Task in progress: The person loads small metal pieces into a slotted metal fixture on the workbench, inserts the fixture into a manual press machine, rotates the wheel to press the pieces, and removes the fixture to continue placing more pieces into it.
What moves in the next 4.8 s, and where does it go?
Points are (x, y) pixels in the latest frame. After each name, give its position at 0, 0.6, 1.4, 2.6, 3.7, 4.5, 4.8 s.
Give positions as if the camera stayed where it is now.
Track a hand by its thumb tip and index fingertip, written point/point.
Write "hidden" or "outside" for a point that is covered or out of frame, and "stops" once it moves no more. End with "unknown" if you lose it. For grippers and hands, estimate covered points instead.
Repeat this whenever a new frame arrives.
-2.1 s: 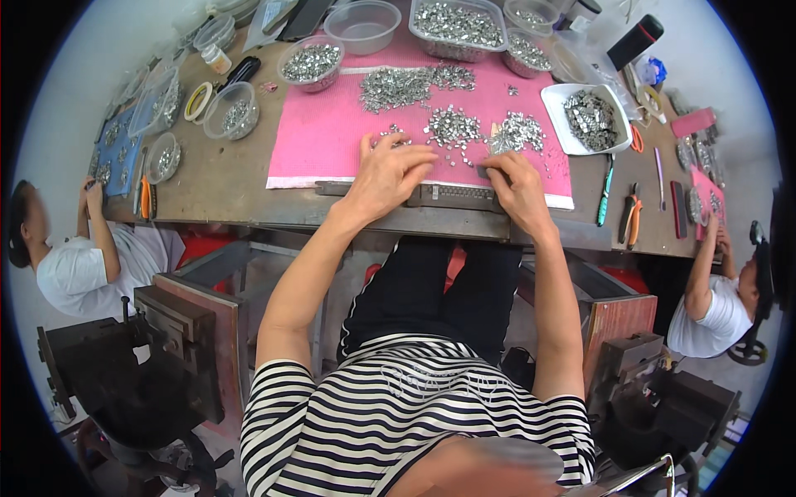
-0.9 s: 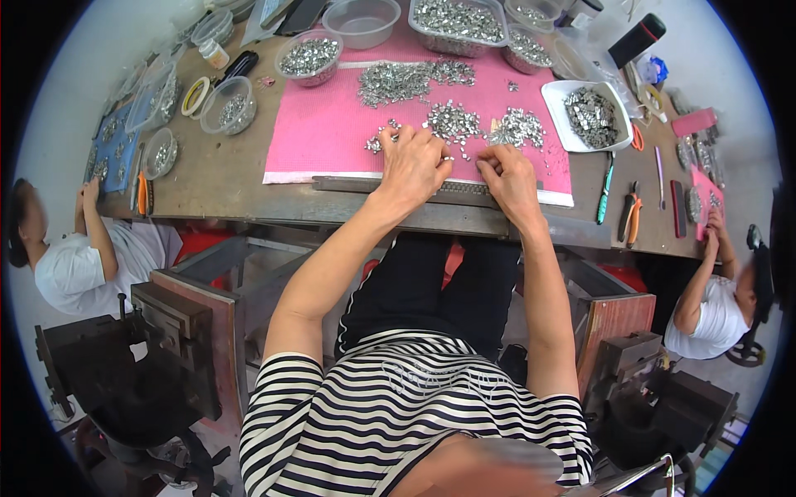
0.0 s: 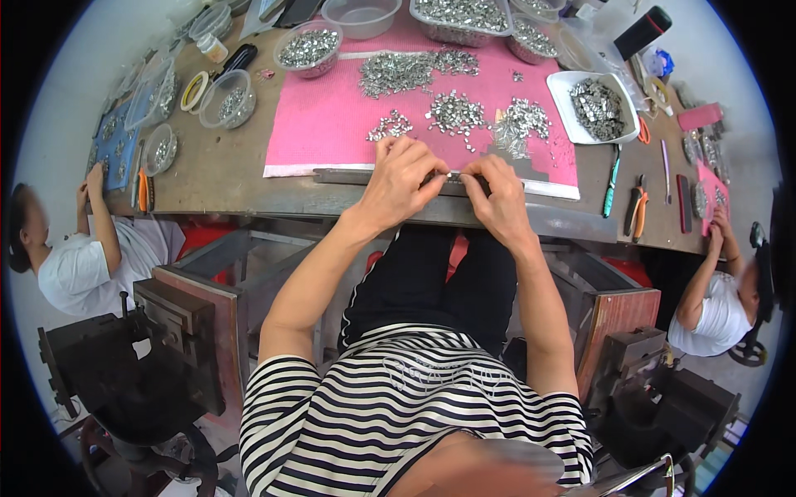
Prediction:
left hand: (440, 177)/(441, 168) (442, 182)/(444, 173) (450, 173)/(446, 166) (434, 150)/(436, 144) (439, 147)/(438, 140) (463, 179)/(460, 173) (463, 182)/(462, 175)
right hand: (466, 176)/(469, 173) (474, 153)/(480, 148) (466, 172)/(467, 168) (473, 151)/(476, 147) (459, 146)/(458, 141) (481, 171)/(483, 168) (477, 179)/(477, 175)

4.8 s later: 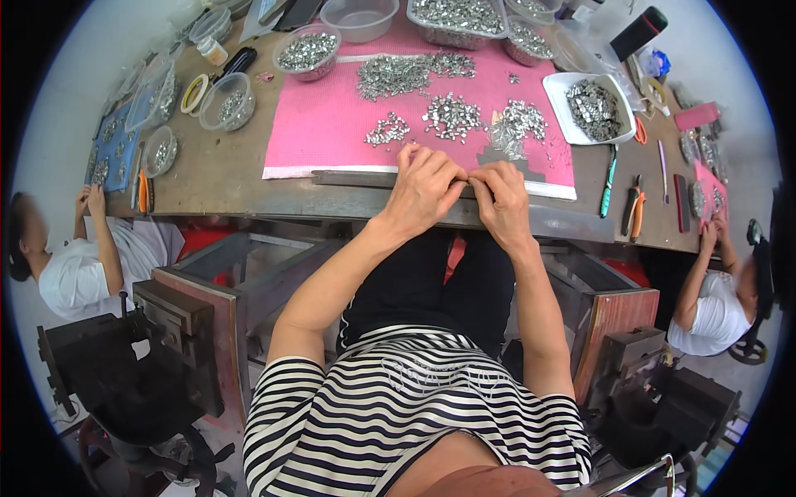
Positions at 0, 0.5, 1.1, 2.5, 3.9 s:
left hand: (460, 182)/(459, 176) (456, 148)/(459, 124) (436, 150)/(436, 145) (445, 149)/(441, 146) (447, 151)/(438, 146)
right hand: (474, 180)/(474, 175) (478, 152)/(473, 137) (487, 153)/(482, 147) (467, 139)/(471, 135) (472, 157)/(478, 152)

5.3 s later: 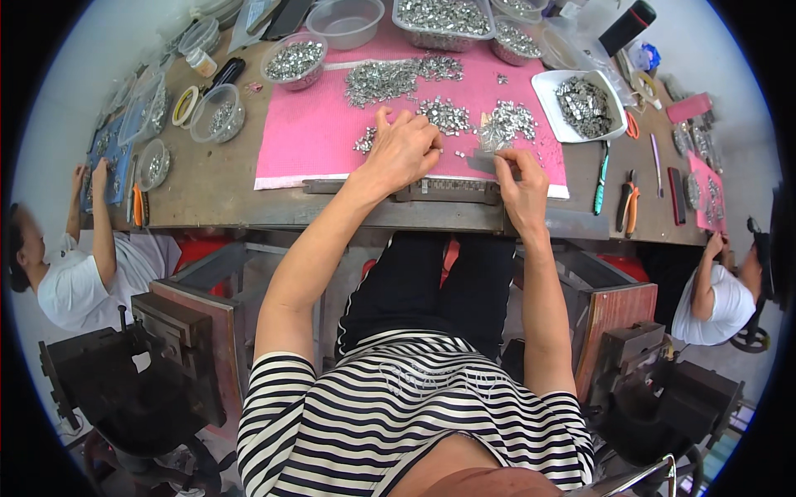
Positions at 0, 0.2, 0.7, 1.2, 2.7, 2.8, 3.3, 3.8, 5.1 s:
long slotted metal fixture: (425, 189) (425, 189) (425, 189) (425, 189) (396, 182) (396, 177) (443, 169) (467, 180) (466, 214)
left hand: (433, 152)/(430, 149) (434, 149)/(432, 147) (469, 187)/(467, 179) (457, 187)/(456, 180) (349, 180)/(337, 168) (348, 188)/(332, 169) (381, 190)/(373, 160) (463, 186)/(468, 167) (452, 216)/(458, 192)
right hand: (497, 159)/(499, 155) (504, 170)/(507, 165) (498, 178)/(500, 173) (479, 183)/(485, 177) (466, 175)/(479, 166) (471, 174)/(485, 163) (498, 158)/(508, 149) (513, 179)/(514, 174) (504, 86)/(506, 83)

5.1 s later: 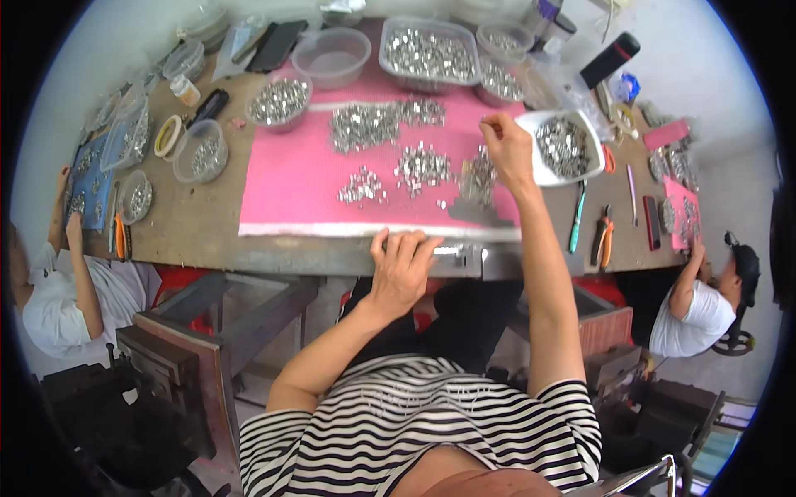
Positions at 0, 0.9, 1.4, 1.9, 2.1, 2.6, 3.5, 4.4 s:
long slotted metal fixture: (445, 256) (438, 243) (437, 248) (423, 249) stops
left hand: (431, 260)/(438, 238) (432, 252)/(438, 232) (433, 257)/(437, 236) (404, 149)/(408, 145) (399, 143)/(402, 140) (389, 140)/(392, 137) (418, 123)/(420, 121) (421, 204)/(419, 200)
right hand: (484, 127)/(487, 124) (461, 241)/(461, 237) (459, 255)/(458, 244) (453, 134)/(447, 127) (425, 118)/(421, 112) (432, 126)/(433, 123) (441, 134)/(446, 130) (457, 244)/(458, 243)

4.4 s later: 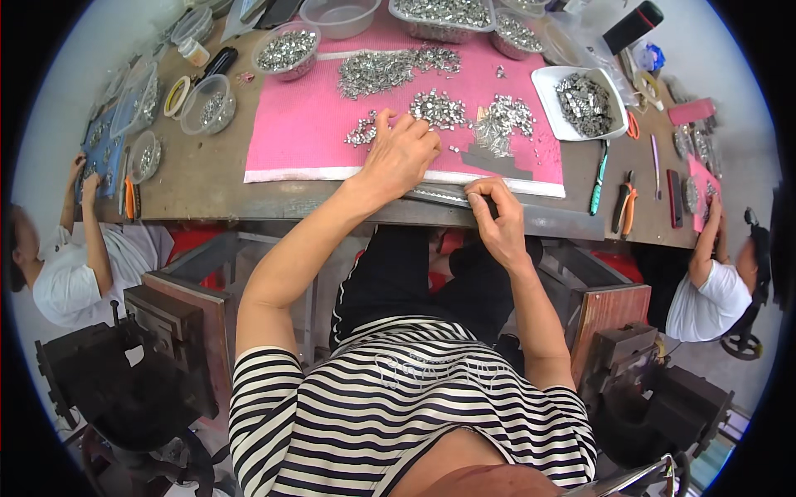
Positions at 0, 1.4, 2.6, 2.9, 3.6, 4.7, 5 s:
left hand: (434, 152)/(433, 148) (452, 197)/(453, 192) (453, 208)/(454, 183) (452, 205)/(454, 181) (443, 204)/(444, 172) (472, 144)/(474, 142) (479, 144)/(479, 143)
right hand: (471, 196)/(472, 194) (477, 219)/(486, 194) (453, 85)/(457, 80) (453, 72)/(460, 73) (464, 192)/(468, 190) (510, 176)/(504, 162) (516, 174)/(514, 165)

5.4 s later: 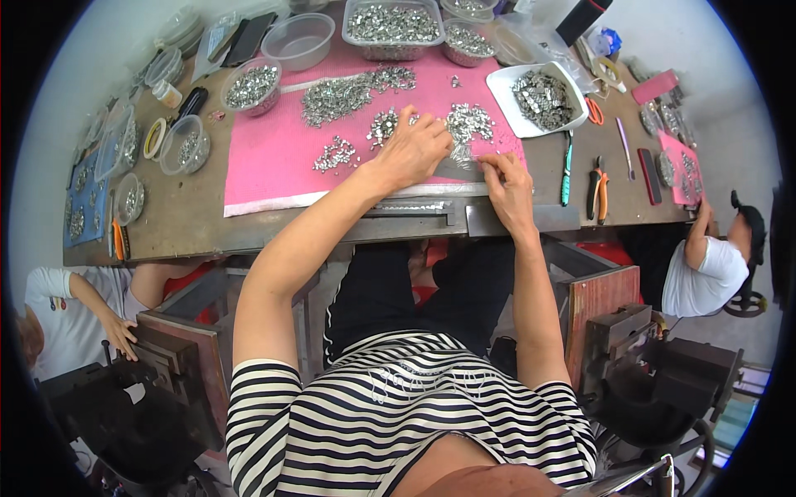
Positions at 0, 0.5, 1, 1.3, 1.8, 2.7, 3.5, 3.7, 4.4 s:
left hand: (445, 154)/(443, 150) (410, 192)/(408, 190) (411, 196)/(409, 191) (416, 202)/(415, 196) (419, 205)/(417, 198) (421, 215)/(421, 190) stops
right hand: (485, 164)/(484, 158) (476, 161)/(480, 157) (478, 167)/(485, 164) (473, 165)/(482, 164) (484, 168)/(487, 161) (441, 200)/(441, 198) (438, 205)/(438, 201) (442, 205)/(442, 199) (439, 146)/(440, 143)

